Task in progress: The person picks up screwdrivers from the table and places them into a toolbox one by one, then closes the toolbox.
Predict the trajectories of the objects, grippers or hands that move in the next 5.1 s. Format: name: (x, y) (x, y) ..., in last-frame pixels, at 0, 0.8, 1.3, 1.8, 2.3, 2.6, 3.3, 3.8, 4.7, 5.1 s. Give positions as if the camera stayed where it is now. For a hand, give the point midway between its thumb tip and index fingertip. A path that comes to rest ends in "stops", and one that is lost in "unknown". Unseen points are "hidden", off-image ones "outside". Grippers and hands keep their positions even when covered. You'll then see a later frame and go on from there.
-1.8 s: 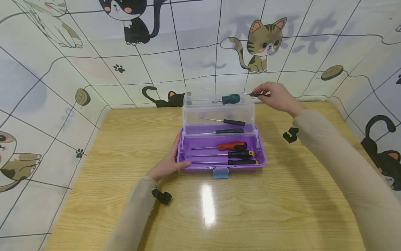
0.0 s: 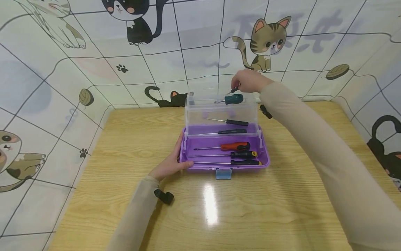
right hand: (239, 88) (250, 84) (259, 89) (258, 99) (257, 103) (254, 103) (251, 106) (251, 107) (256, 96) (259, 94)

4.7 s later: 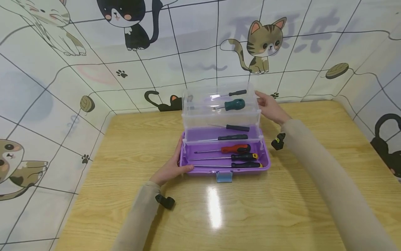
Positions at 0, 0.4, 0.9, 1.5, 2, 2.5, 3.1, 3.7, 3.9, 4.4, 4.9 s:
left hand: (190, 150) (190, 150) (189, 150) (189, 150) (189, 150) (189, 150) (190, 150) (171, 115) (174, 102) (180, 105) (179, 108)
right hand: (255, 97) (257, 95) (260, 94) (264, 95) (269, 90) (267, 83) (267, 87) (267, 90) (267, 92) (268, 95) (267, 102)

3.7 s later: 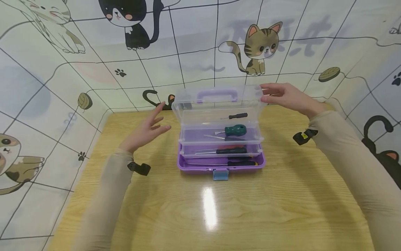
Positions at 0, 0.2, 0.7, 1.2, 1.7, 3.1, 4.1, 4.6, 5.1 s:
left hand: (170, 114) (173, 101) (179, 105) (178, 108) (180, 125) (186, 132) (189, 126) stops
right hand: (263, 92) (263, 93) (264, 96) (263, 103) (265, 119) (259, 128) (264, 146) (243, 158) (231, 160)

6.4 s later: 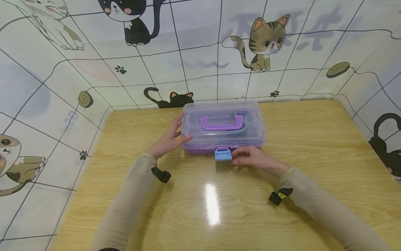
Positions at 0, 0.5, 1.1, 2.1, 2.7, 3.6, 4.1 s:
right hand: (234, 161) (231, 155) (230, 151) (229, 150) (229, 152) (228, 152) (228, 149)

